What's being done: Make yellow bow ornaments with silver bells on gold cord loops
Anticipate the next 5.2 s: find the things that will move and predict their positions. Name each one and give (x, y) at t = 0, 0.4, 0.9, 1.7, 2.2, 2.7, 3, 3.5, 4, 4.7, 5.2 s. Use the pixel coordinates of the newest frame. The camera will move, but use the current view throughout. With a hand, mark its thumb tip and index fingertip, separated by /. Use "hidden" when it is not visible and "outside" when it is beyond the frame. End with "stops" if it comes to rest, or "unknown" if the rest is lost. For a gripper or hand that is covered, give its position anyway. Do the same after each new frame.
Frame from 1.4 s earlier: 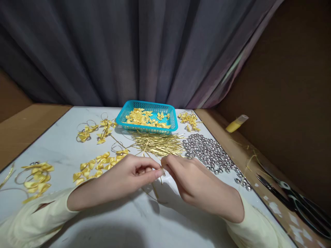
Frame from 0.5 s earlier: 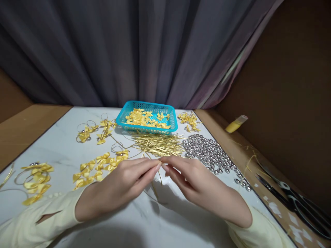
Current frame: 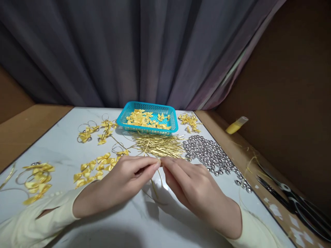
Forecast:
left hand: (156, 166)/(159, 172) (156, 163)/(149, 180) (158, 164)/(160, 175) (156, 167)/(162, 170) (156, 168)/(161, 169) (154, 168)/(159, 171) (154, 167)/(160, 171) (160, 165)/(160, 173) (153, 169)/(160, 171) (155, 172)/(160, 176) (155, 174)/(159, 175)
right hand: (168, 170)/(161, 170) (168, 174)/(162, 170) (168, 177)/(162, 180) (172, 174)/(161, 178) (172, 175)/(161, 178) (171, 174)/(163, 177) (170, 172)/(164, 176) (170, 171)/(162, 173) (168, 174)/(160, 165) (167, 174)/(161, 168) (168, 172)/(163, 176)

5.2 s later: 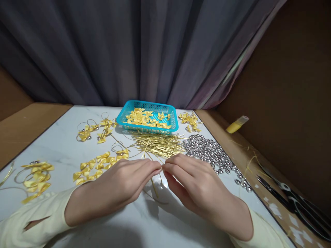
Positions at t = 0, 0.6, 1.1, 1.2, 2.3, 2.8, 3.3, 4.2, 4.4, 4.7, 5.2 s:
thin gold cord: (162, 167) (163, 169) (163, 169) (162, 169) (161, 170) (161, 171) (161, 173) (163, 177) stops
left hand: (155, 173)/(159, 174) (155, 181)/(164, 170) (155, 172)/(161, 176) (155, 170)/(159, 176) (160, 172)/(162, 180) (161, 172)/(162, 182) (163, 173)/(163, 184) (164, 176)/(163, 188) (165, 177)/(163, 189) stops
right hand: (168, 172)/(163, 176) (170, 174)/(164, 179) (170, 172)/(164, 175) (170, 172)/(164, 175) (168, 171)/(163, 174) (170, 172)/(163, 175) (169, 171)/(163, 178) (168, 175)/(165, 185) stops

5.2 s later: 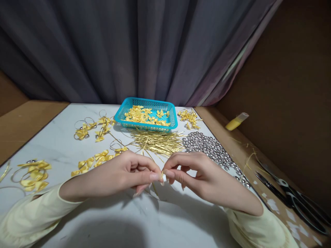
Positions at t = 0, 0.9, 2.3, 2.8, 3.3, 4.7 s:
thin gold cord: (161, 176) (162, 174) (160, 174) (155, 183) (162, 178) (159, 171)
left hand: (165, 176)/(164, 187) (164, 174)/(162, 186) (160, 170)/(167, 169) (164, 173)/(163, 151) (161, 177)/(161, 179) (146, 177)/(159, 178)
right hand: (168, 173)/(165, 182) (170, 173)/(169, 176) (179, 160)/(173, 167) (153, 183)/(156, 183) (172, 176)/(182, 183) (163, 169)/(177, 183)

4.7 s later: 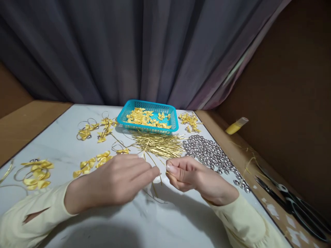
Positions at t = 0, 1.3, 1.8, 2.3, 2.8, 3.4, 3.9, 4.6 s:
thin gold cord: (161, 172) (181, 181) (183, 187) (183, 172) (187, 159) (181, 158) (181, 161) (182, 158)
left hand: (149, 177)/(161, 179) (187, 173)/(178, 186) (189, 186)/(175, 198) (184, 166)/(178, 181) (182, 154)/(181, 168) (181, 157)/(175, 173) (179, 157)/(182, 175) (180, 156)/(181, 174)
right hand: (166, 170)/(179, 184) (198, 160)/(200, 165) (188, 179)/(193, 193) (189, 165)/(191, 178) (200, 155)/(200, 170) (186, 168)/(180, 164) (185, 174)/(188, 189) (190, 170)/(184, 169)

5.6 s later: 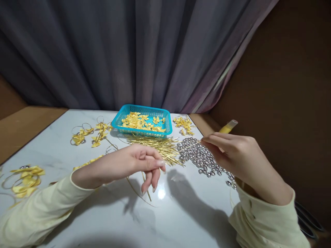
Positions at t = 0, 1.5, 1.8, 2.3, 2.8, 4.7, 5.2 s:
thin gold cord: (178, 154) (154, 194) (149, 183) (149, 169) (151, 174) (145, 166) (148, 160)
left hand: (165, 164)/(163, 174) (162, 182)/(172, 166) (158, 171)/(169, 152) (132, 157)/(148, 153) (121, 171)/(110, 187) unknown
right hand: (205, 142)/(204, 148) (144, 186)/(150, 177) (150, 179)/(153, 196) (166, 180)/(176, 191) (183, 176)/(193, 191) (175, 191)/(179, 192) (153, 160)/(145, 154)

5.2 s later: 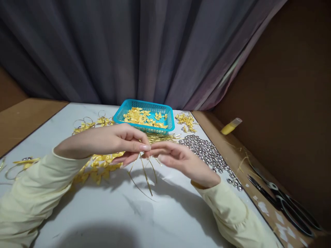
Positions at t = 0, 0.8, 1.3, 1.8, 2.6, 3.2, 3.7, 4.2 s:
thin gold cord: (154, 155) (156, 161) (155, 154) (161, 186) (169, 182) (178, 166) (179, 158) (178, 170)
left hand: (152, 149)/(141, 161) (155, 160)/(140, 171) (136, 148)/(119, 163) (148, 217)/(168, 199) (168, 184)/(155, 198) (176, 166)/(171, 178) (175, 157)/(180, 164) (177, 175)/(175, 176)
right hand: (158, 156)/(150, 150) (155, 161)/(153, 139) (171, 163)/(169, 169) (173, 175)/(170, 188) (191, 177)/(176, 190) (193, 175)/(184, 175) (186, 164)/(193, 157) (184, 169)/(181, 164)

